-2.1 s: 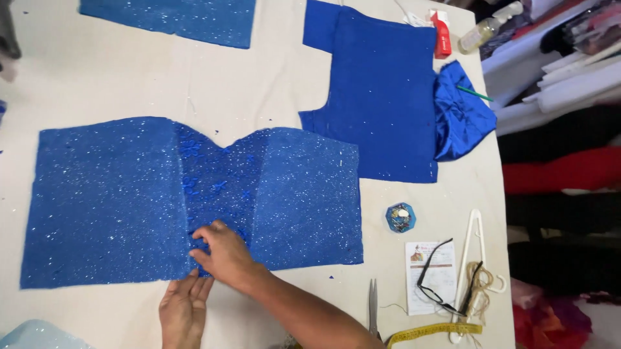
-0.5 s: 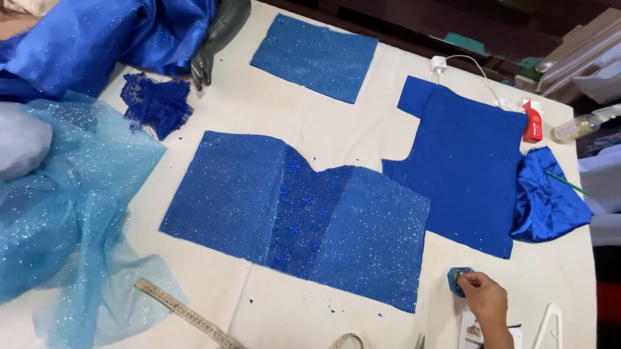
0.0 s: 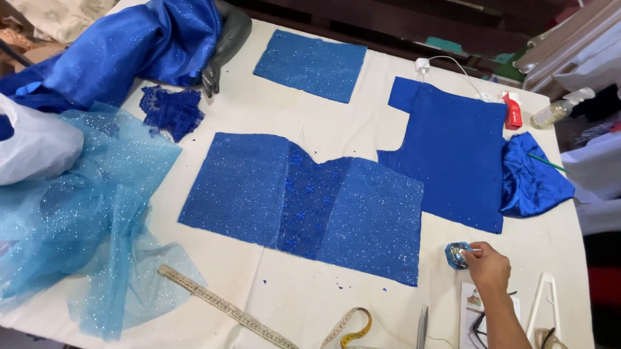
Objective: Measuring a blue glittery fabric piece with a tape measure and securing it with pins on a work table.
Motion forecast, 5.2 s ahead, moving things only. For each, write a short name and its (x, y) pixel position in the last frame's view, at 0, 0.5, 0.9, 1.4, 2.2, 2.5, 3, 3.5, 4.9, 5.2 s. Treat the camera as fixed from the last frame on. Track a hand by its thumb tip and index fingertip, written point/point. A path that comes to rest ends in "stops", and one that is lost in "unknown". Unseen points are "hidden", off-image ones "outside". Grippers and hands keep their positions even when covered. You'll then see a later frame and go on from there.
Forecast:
blue glittery bodice fabric with lace panel: (308, 208) (308, 208) (308, 208) (308, 208) (308, 208) (308, 208) (306, 220) (304, 221) (302, 216) (301, 218)
small straight pin: (471, 250) (378, 264) (272, 280) (288, 243) (290, 235) (296, 202) (303, 163) (301, 164) (306, 164) (301, 157)
right hand: (468, 252)/(471, 249) (430, 252)/(437, 250) (275, 286)/(280, 279) (293, 240)/(288, 235) (295, 237)/(295, 233) (301, 207)/(299, 206) (303, 166)/(304, 164) (302, 166)/(302, 165) (307, 167)/(308, 166) (301, 160)/(302, 159)

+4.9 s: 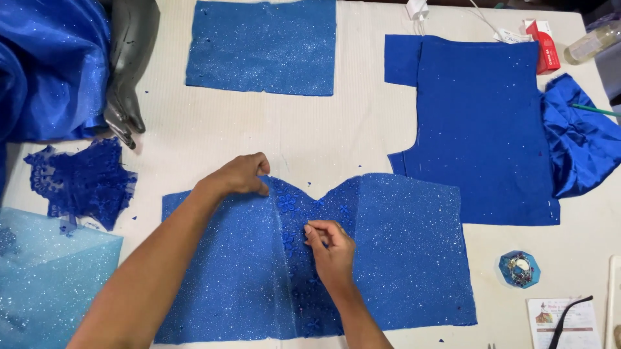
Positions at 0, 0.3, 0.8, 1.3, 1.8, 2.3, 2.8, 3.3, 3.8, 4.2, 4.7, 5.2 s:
blue glittery bodice fabric with lace panel: (312, 267) (312, 268) (312, 268) (312, 268) (312, 267) (313, 267) (312, 266) (312, 266) (312, 266) (312, 266) (312, 265) (299, 256)
small straight pin: (306, 224) (295, 212) (292, 209) (289, 203) (290, 205) (288, 203) (286, 203) (287, 201) (288, 202) (288, 201) (289, 199) hidden
left hand: (267, 195)/(266, 175) (277, 192)/(279, 182) (285, 199)/(284, 189) (282, 198)/(283, 189) (283, 195)/(284, 188) (283, 195)/(286, 188) (280, 192)/(286, 184) (280, 190)/(289, 183) (278, 188)/(285, 181) (279, 188)/(285, 180) (280, 189)/(285, 179) (282, 198)/(281, 183)
right hand: (308, 230)/(308, 225) (296, 216)/(297, 214) (294, 214)/(293, 212) (292, 213)/(292, 211) (292, 212)/(293, 213) (290, 206)/(292, 212) (289, 208)/(289, 212) (291, 208)/(291, 211) (293, 208)/(291, 210) (294, 207)/(292, 210) (294, 206)/(292, 209) (327, 217)/(323, 206)

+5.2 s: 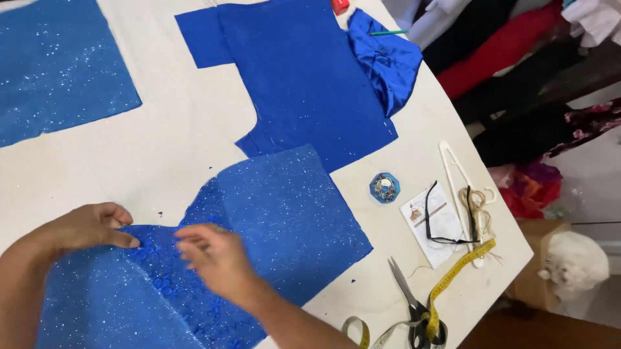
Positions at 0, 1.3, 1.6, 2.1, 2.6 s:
blue glittery bodice fabric with lace panel: (199, 286) (210, 289) stops
small straight pin: hidden (392, 196) (387, 214) (374, 237) (355, 246)
left hand: (138, 244)/(131, 228) (197, 216)/(192, 209) (201, 197)/(201, 191) (204, 200)/(202, 187) (209, 196)/(208, 193)
right hand: (181, 245)/(175, 235) (398, 196)/(397, 196) (391, 215)/(394, 213) (375, 238)/(379, 233) (360, 249)/(355, 244)

